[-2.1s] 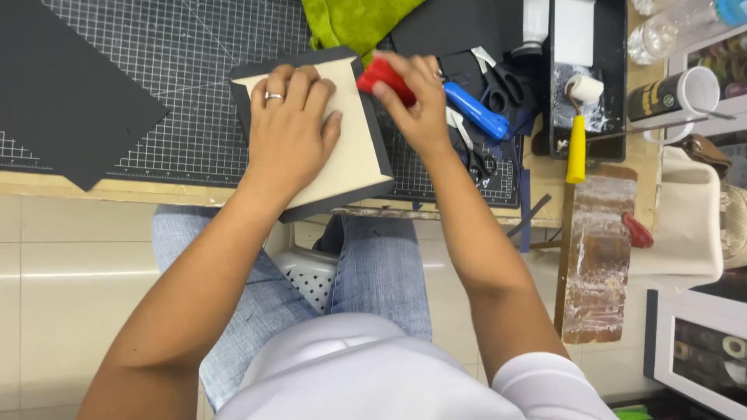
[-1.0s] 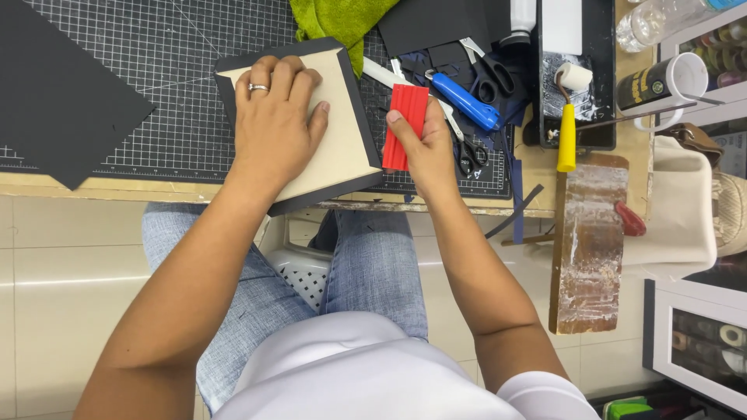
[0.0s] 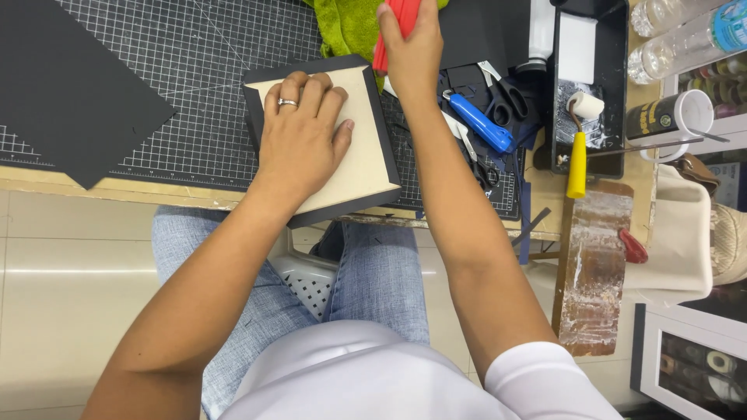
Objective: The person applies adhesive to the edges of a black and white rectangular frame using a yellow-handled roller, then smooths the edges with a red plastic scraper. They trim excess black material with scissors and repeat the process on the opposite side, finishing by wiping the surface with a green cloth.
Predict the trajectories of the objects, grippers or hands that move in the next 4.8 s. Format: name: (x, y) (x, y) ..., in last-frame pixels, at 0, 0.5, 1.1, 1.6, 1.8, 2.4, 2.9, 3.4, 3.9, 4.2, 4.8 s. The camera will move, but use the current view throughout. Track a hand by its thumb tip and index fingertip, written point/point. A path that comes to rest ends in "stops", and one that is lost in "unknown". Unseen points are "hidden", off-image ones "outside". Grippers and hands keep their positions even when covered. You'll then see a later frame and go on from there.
black and cream box frame: (323, 140) (327, 156) (330, 157) (316, 158) (316, 159) (316, 155) (319, 156) (318, 149) (322, 140) stops
red plastic scraper: (397, 29) (378, 43) (441, 166) (396, 200) (396, 149) (418, 115) (394, 269) (408, 195) stops
small black-handled scissors: (481, 167) (481, 167) (481, 167) (481, 167) (481, 167) (481, 167) (481, 167) (487, 169) (490, 172) (473, 196) (416, 168)
left hand: (348, 123)/(339, 98) (323, 241)/(372, 172) (406, 157)/(397, 109) (379, 163)/(393, 107) (373, 162)/(390, 111) (373, 160)/(377, 128) (377, 152)/(378, 127) (392, 167)/(386, 162) (407, 123)/(397, 118) (412, 121)/(400, 116) (413, 119)/(399, 114)
right hand: (385, 7)/(400, 4) (366, 35)/(368, 31) (436, 155)/(438, 147) (397, 201)/(399, 181) (405, 153)/(400, 132) (415, 126)/(423, 108) (405, 258)/(392, 246) (488, 177)/(495, 171) (493, 187)/(504, 180) (456, 198)/(469, 197) (400, 189)/(423, 193)

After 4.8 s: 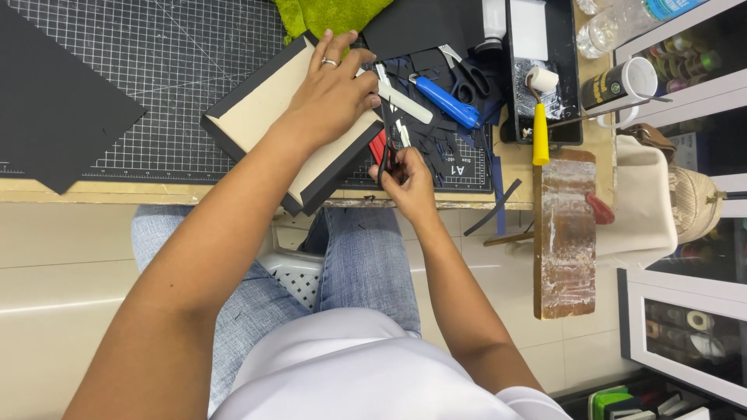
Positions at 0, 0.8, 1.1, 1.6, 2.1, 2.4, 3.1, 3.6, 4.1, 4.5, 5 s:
black and cream box frame: (294, 124) (295, 123) (296, 126) (228, 144) (225, 159) (233, 170) (223, 162) (222, 161) (223, 162) (241, 164) (279, 147)
small black-handled scissors: (388, 146) (387, 141) (423, 121) (318, 277) (370, 176) (352, 156) (319, 120) (318, 118) (323, 116) (469, 145) (456, 148)
left hand: (379, 99)/(365, 95) (379, 97)/(364, 92) (371, 82)/(361, 52) (339, 145)/(306, 102) (265, 173)/(257, 168) (251, 142)/(240, 134) (235, 122)/(234, 114) (232, 119)/(231, 111) (235, 121)/(231, 112) (286, 183)/(277, 178) (266, 80)/(251, 45)
right hand: (374, 168)/(396, 171) (370, 164)/(392, 170) (399, 141)/(395, 125) (304, 302)/(308, 270) (357, 199)/(381, 185) (349, 191)/(382, 171) (324, 162)/(355, 138) (322, 158)/(355, 133) (329, 147)/(355, 142) (459, 161)/(477, 160) (366, 165)/(368, 149)

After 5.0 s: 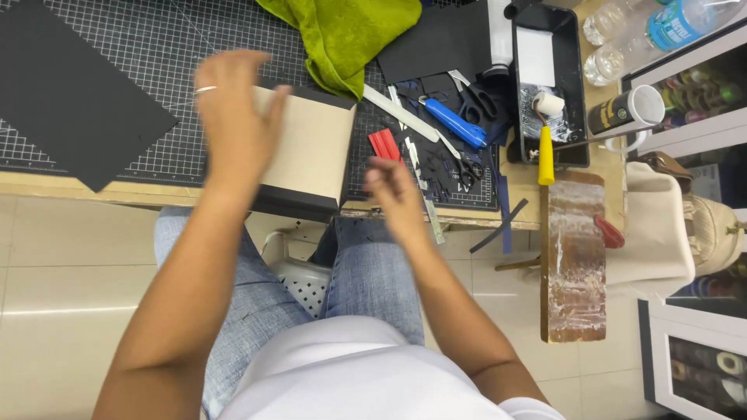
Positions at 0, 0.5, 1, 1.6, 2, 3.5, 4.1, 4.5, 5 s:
black and cream box frame: (289, 152) (290, 146) (286, 141) (297, 146) (299, 146) (303, 152) stops
yellow-handled glue roller: (546, 139) (546, 139) (549, 128) (562, 81) (572, 78) (562, 100) (397, 133) (362, 97) (373, 112)
left hand: (282, 91)/(269, 60) (330, 160)/(329, 101) (383, 133)/(372, 87) (355, 75)/(369, 59) (353, 72)/(368, 56) (347, 72)/(358, 52) (337, 57)/(348, 48) (314, 15)/(332, 33) (306, 4)/(324, 30)
right hand: (370, 172)/(373, 158) (361, 138)/(366, 138) (535, 146)/(559, 130) (557, 94)/(566, 82) (569, 90)/(574, 79) (558, 110)/(565, 100) (419, 164)/(412, 137) (383, 123)/(380, 98) (398, 140)/(395, 114)

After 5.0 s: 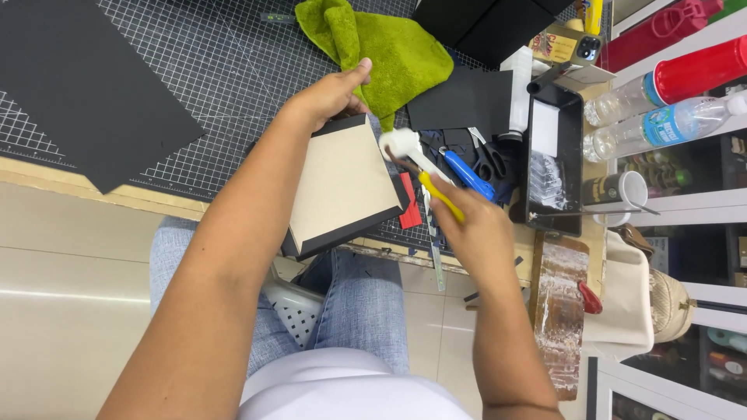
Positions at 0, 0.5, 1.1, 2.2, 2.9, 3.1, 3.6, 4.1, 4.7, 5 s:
yellow-handled glue roller: (425, 178) (438, 210) (448, 232) (458, 231) (564, 202) (559, 222) stops
green cloth: (379, 54) (379, 54) (379, 54) (379, 54) (379, 54) (379, 54) (379, 54) (379, 54) (390, 69) (381, 57)
left hand: (368, 60)/(371, 79) (390, 75)/(388, 78) (379, 64)/(389, 86) (380, 61)/(390, 85) (387, 69)/(395, 79) (407, 109)/(414, 92) (414, 166)/(419, 150) (353, 78)/(393, 80) (405, 36)/(374, 10) (439, 64)/(420, 15)
right hand: (434, 201)/(434, 176) (445, 234)/(446, 204) (458, 260)/(457, 230) (466, 256)/(468, 229) (556, 216)/(572, 205) (555, 233)/(566, 223) (371, 233)/(433, 195) (436, 173)/(460, 150) (418, 56)/(413, 48) (439, 24)/(438, 55)

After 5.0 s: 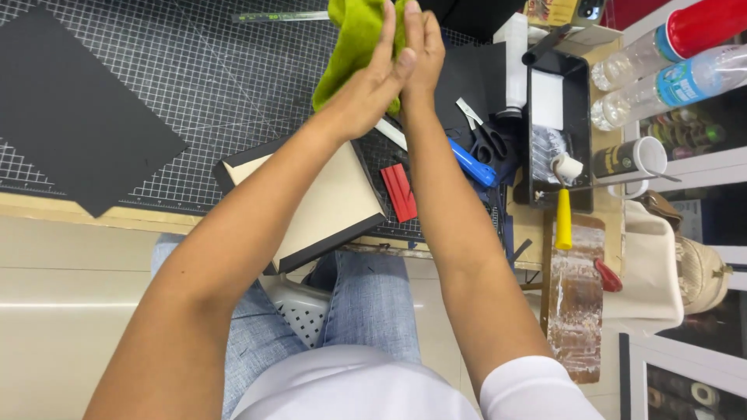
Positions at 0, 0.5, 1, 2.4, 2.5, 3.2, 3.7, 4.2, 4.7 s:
black and cream box frame: (306, 196) (306, 196) (308, 195) (318, 199) (321, 196) (322, 188) (319, 191) stops
red plastic scraper: (399, 192) (399, 192) (400, 189) (404, 227) (410, 208) (359, 156) (350, 161) (342, 146) (345, 163)
green cloth: (360, 49) (375, 67) stops
left hand: (410, 54)/(388, 1) (334, 131)/(341, 116) (327, 183)/(333, 158) (337, 173)/(305, 104) (340, 175)/(310, 90) (348, 154)/(351, 122) (337, 147)/(347, 126) (335, 148)/(338, 106) (315, 142)/(324, 121)
right hand: (414, 8)/(418, 41) (424, 119)/(437, 135) (397, 194)/(409, 169) (405, 223)/(413, 202) (411, 204)/(419, 180) (392, 163)/(372, 142) (387, 171)/(365, 145) (383, 157)/(364, 132) (390, 166)/(361, 148)

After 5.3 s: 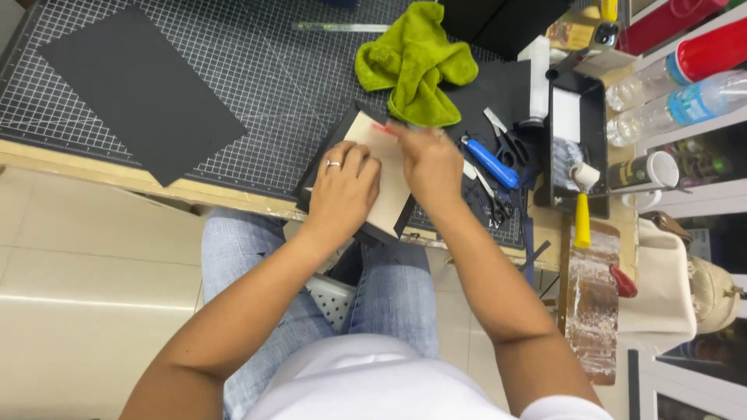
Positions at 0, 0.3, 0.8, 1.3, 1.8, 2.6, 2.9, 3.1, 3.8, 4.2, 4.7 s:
black and cream box frame: (366, 173) (367, 177) (367, 173) (364, 170) (371, 171) (373, 167) (345, 164) (343, 158) stops
red plastic scraper: (384, 129) (366, 129) (368, 105) (385, 124) (410, 153) (461, 138) (445, 131) (446, 111) (426, 187) (401, 129) (372, 106)
green cloth: (417, 65) (417, 65) (417, 65) (417, 65) (417, 65) (417, 65) (417, 65) (418, 64) (415, 98) (413, 83) (409, 60)
left hand: (378, 174)/(375, 168) (380, 177)/(374, 169) (379, 174)/(373, 170) (377, 170)/(371, 168) (380, 171)/(374, 167) (374, 171)/(372, 163) (350, 145)/(350, 128) (364, 130)/(349, 99) (363, 123)/(350, 91) (364, 123)/(350, 90) (365, 124)/(346, 101)
right hand: (407, 138)/(393, 131) (379, 146)/(372, 131) (391, 115)/(375, 103) (400, 139)/(390, 124) (436, 163)/(418, 155) (468, 138)/(467, 119) (451, 106)/(442, 122) (456, 88)/(455, 90) (407, 159)/(410, 147) (380, 105)/(385, 92) (351, 80)/(387, 84)

